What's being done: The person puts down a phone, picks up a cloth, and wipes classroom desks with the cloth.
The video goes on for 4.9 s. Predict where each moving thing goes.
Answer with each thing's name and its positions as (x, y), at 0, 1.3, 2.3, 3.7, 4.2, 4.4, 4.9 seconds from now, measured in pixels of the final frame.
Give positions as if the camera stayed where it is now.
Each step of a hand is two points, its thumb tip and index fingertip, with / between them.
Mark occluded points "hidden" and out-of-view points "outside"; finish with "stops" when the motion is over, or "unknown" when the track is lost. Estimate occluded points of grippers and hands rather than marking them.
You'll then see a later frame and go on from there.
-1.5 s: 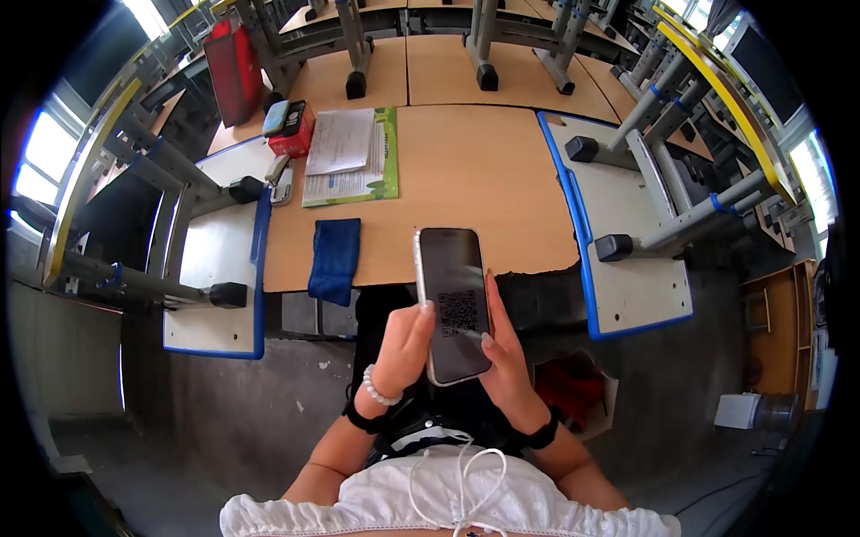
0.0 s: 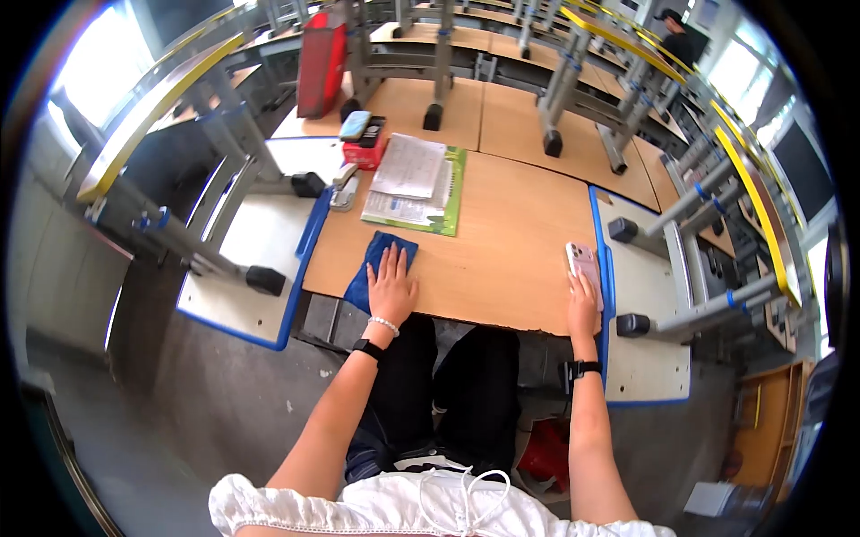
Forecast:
blue cloth: (380, 270) (458, 288) (441, 283) (90, 114) (122, 130) (99, 145) (73, 159)
left hand: (415, 279)/(401, 251) (487, 312)/(489, 279) (440, 345)/(449, 329) (105, 131)/(96, 97) (122, 132)/(130, 123) (106, 164)/(111, 140) (70, 223)/(68, 189)
right hand: (573, 291)/(572, 274) (572, 291)/(567, 274) (427, 331)/(433, 291) (129, 69)/(107, 75) (128, 131)/(136, 116) (109, 161)/(120, 134) (88, 190)/(97, 153)

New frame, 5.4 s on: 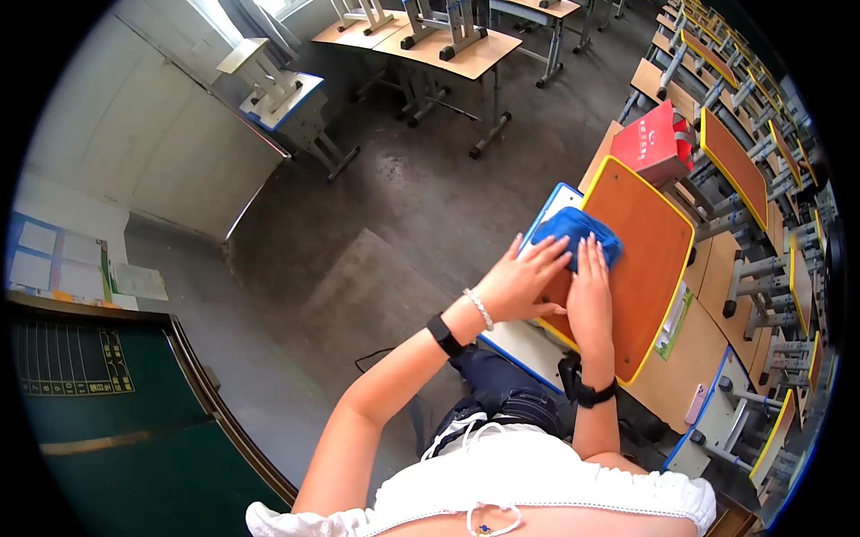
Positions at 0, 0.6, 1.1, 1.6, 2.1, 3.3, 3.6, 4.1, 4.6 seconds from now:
blue cloth: (575, 239) (470, 244) (299, 177) (301, 139) (305, 96) (244, 47) (241, 50) (239, 58) (230, 63)
left hand: (556, 311)/(566, 255) (459, 250)/(477, 231) (297, 185)/(301, 178) (295, 142)/(300, 137) (300, 99)/(303, 97) (259, 46)/(250, 45) (258, 46)/(248, 47) (252, 57)/(245, 56) (237, 66)/(232, 65)
right hand: (579, 273)/(584, 242) (481, 249)/(478, 235) (301, 173)/(301, 167) (306, 138)/(310, 137) (313, 88)/(308, 92) (255, 40)/(251, 43) (249, 41)/(247, 46) (253, 49)/(246, 52) (245, 56)/(235, 60)

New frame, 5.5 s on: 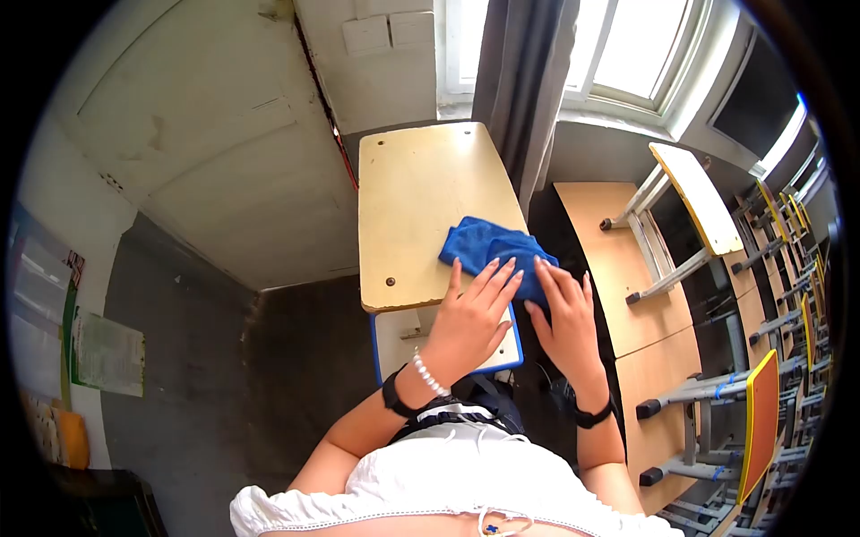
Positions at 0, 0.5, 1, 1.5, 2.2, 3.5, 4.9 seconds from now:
blue cloth: (497, 258) (403, 274) (400, 275) (398, 275) hidden hidden (409, 277)
left hand: (507, 321)/(519, 275) (400, 322)/(405, 297) outside outside outside outside outside
right hand: (531, 307)/(540, 266) (420, 319)/(418, 272) unknown

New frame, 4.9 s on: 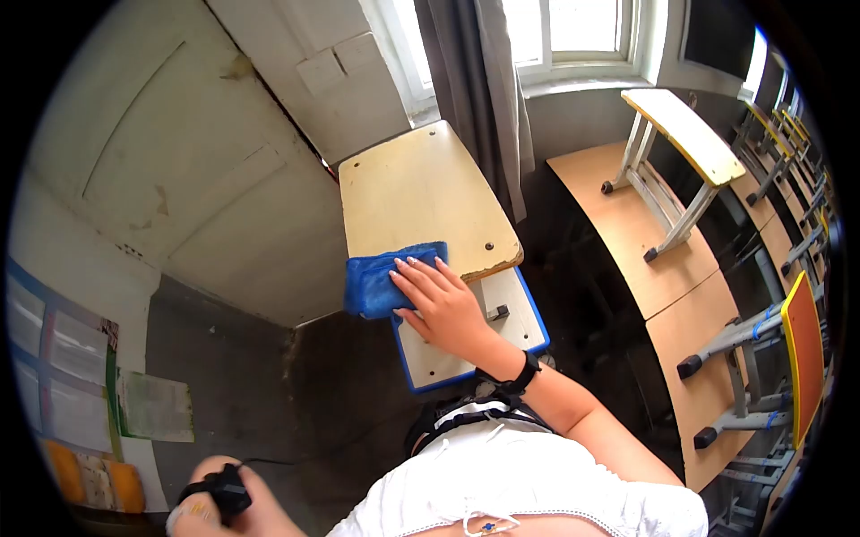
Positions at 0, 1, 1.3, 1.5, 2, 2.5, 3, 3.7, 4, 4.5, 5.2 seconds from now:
blue cloth: (394, 278) (480, 249) (613, 263) (687, 294) (803, 335) (800, 317) (805, 373) hidden hidden hidden hidden
left hand: outside (490, 270)/(492, 255) (615, 279)/(629, 251) (678, 293)/(694, 278) (792, 343)/(806, 348) (791, 318)/(801, 313) (797, 383)/(806, 378) unknown
right hand: (404, 309)/(400, 272) (494, 274)/(491, 258) (621, 275)/(622, 265) (682, 305)/(688, 293) (793, 357)/(804, 349) (790, 323)/(800, 319) (794, 388)/(804, 384) unknown

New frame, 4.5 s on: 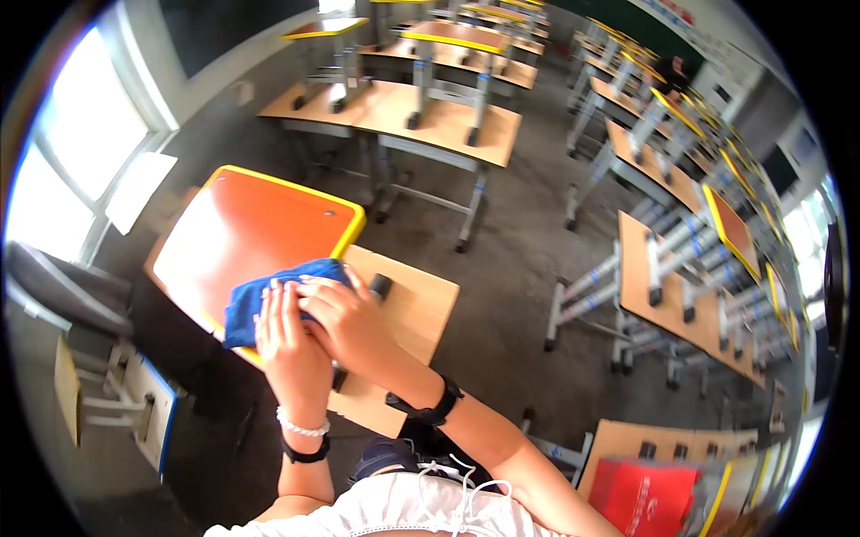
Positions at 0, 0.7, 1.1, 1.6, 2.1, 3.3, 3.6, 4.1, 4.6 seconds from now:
blue cloth: (284, 298) (288, 318) (302, 306) (314, 231) (247, 215) stops
left hand: (301, 322)/(290, 286) (316, 319)/(295, 295) (332, 295)/(305, 286) (344, 221)/(323, 207) (249, 297)/(238, 286) (248, 278)/(243, 279) (249, 281)/(243, 279) (250, 280)/(244, 276) (252, 283)/(254, 276)
right hand: (305, 322)/(299, 299) (314, 314)/(300, 298) (332, 298)/(312, 289) (344, 219)/(333, 215) (267, 216)/(259, 204) (269, 204)/(253, 197) stops

